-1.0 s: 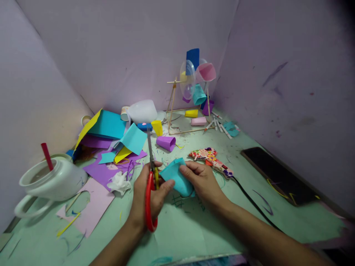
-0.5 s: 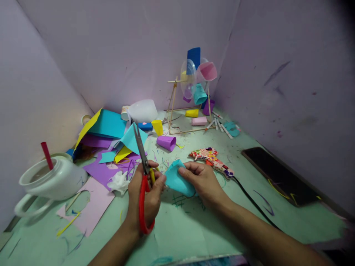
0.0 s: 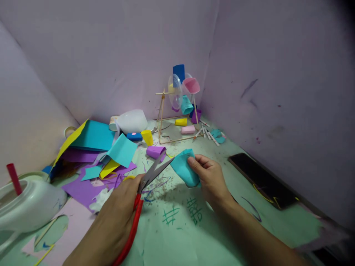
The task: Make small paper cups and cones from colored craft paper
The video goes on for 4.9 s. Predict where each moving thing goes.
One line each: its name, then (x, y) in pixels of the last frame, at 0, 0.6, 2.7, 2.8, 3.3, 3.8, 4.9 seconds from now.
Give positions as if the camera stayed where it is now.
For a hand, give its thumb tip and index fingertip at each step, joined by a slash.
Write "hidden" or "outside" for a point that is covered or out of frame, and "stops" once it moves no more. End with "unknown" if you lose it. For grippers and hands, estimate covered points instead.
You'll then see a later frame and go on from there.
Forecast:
red and yellow handled scissors: (139, 195) (147, 196) (150, 197) (151, 196) (152, 198) hidden (130, 191)
teal paper cone: (185, 167) (181, 174) (181, 177) (178, 181) (176, 183) (178, 187) (159, 193)
right hand: (186, 158)/(185, 161) (182, 164)/(178, 167) (181, 169)/(178, 172) (178, 172)/(176, 177) (175, 175)/(173, 179) (174, 173)/(173, 176) (160, 230)/(158, 184)

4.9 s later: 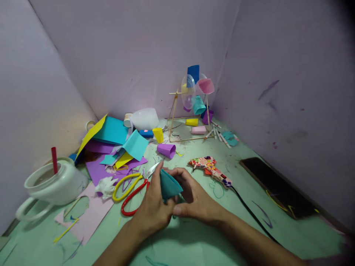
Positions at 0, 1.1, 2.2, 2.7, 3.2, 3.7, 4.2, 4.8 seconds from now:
teal paper cone: (170, 185) (172, 185) (175, 183) (171, 181) (174, 189) (175, 187) (173, 187) (172, 173)
left hand: (174, 198)/(162, 164) (177, 194)/(175, 175) (175, 188)/(179, 179) (172, 186)/(175, 180) (169, 184)/(176, 185) (173, 189)/(179, 187) (176, 188)/(176, 187) (174, 187)/(176, 178)
right hand: (171, 215)/(169, 177) (176, 199)/(174, 185) (176, 185)/(180, 172) (178, 185)/(175, 178) (177, 184)/(176, 185) (176, 188)/(173, 185) (178, 186)/(175, 187) (178, 189)/(168, 177)

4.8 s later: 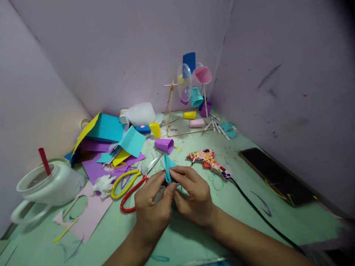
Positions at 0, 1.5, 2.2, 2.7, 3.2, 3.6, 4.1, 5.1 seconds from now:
red and yellow handled scissors: (141, 178) (140, 177) (124, 167) (135, 176) (148, 187) (148, 187) (147, 189) (150, 191)
teal paper cone: (169, 168) (178, 176) (180, 173) (183, 169) (180, 175) (181, 176) (183, 179) (183, 188)
left hand: (172, 183)/(174, 173) (129, 190)/(132, 174) (126, 176)/(121, 159) unknown
right hand: (176, 185)/(165, 173) (176, 170)/(175, 174) (178, 166)/(174, 169) (180, 164)/(179, 169) (176, 171)/(174, 177) (176, 173)/(174, 178) (178, 176)/(173, 179) (178, 184)/(176, 189)

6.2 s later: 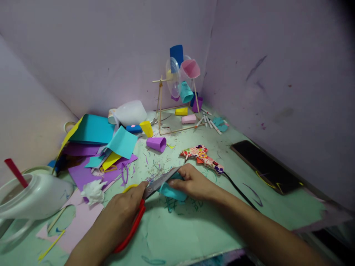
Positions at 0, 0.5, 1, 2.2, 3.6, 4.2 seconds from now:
red and yellow handled scissors: (144, 196) (123, 181) stops
teal paper cone: (174, 189) (168, 174) (157, 182) (154, 183) (163, 187) (162, 183)
left hand: (137, 200)/(149, 186) (121, 183)/(118, 173) (157, 176)/(163, 178) (148, 173)/(149, 180) (157, 188)/(164, 183) (152, 190)/(161, 189)
right hand: (168, 185)/(167, 190) (166, 172)/(162, 170) (162, 185)/(159, 161) (168, 189)/(155, 186) (172, 197)/(175, 202) (164, 194)/(156, 175)

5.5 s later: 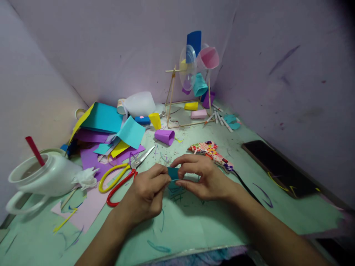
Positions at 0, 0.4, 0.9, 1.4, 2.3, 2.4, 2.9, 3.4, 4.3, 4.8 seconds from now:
teal paper cone: (174, 178) (173, 178) (173, 178) (172, 179) (179, 170) (182, 169) (185, 168) (185, 167) (186, 171) (186, 172)
floral patterned glue gun: (210, 151) (210, 151) (210, 151) (208, 152) (221, 149) (223, 154) (218, 156) (215, 156) stops
left hand: (164, 183)/(174, 187) (167, 183)/(174, 188) (168, 178)/(174, 183) (169, 181)/(174, 176) (176, 176)/(176, 169) (177, 175)/(178, 166) (180, 174)/(182, 161) (181, 174)/(182, 161) (177, 179)/(184, 167) (177, 179)/(185, 167)
right hand: (177, 183)/(180, 183) (178, 183)/(180, 184) (179, 183)/(178, 185) (212, 155)/(213, 153) (224, 177)/(222, 167) (228, 183)/(218, 164) (225, 178)/(207, 160) (219, 174)/(202, 161) (220, 167)/(219, 167) (219, 168)/(217, 168)

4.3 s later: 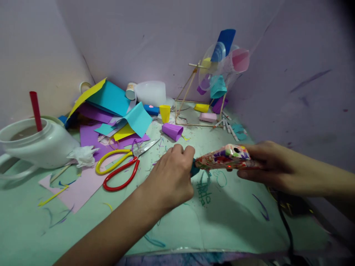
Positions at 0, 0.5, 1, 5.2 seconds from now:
floral patterned glue gun: (226, 157) (227, 158) (233, 152) hidden
right hand: (236, 170)/(233, 170) (235, 171)/(231, 170) (241, 167)/(224, 155) unknown

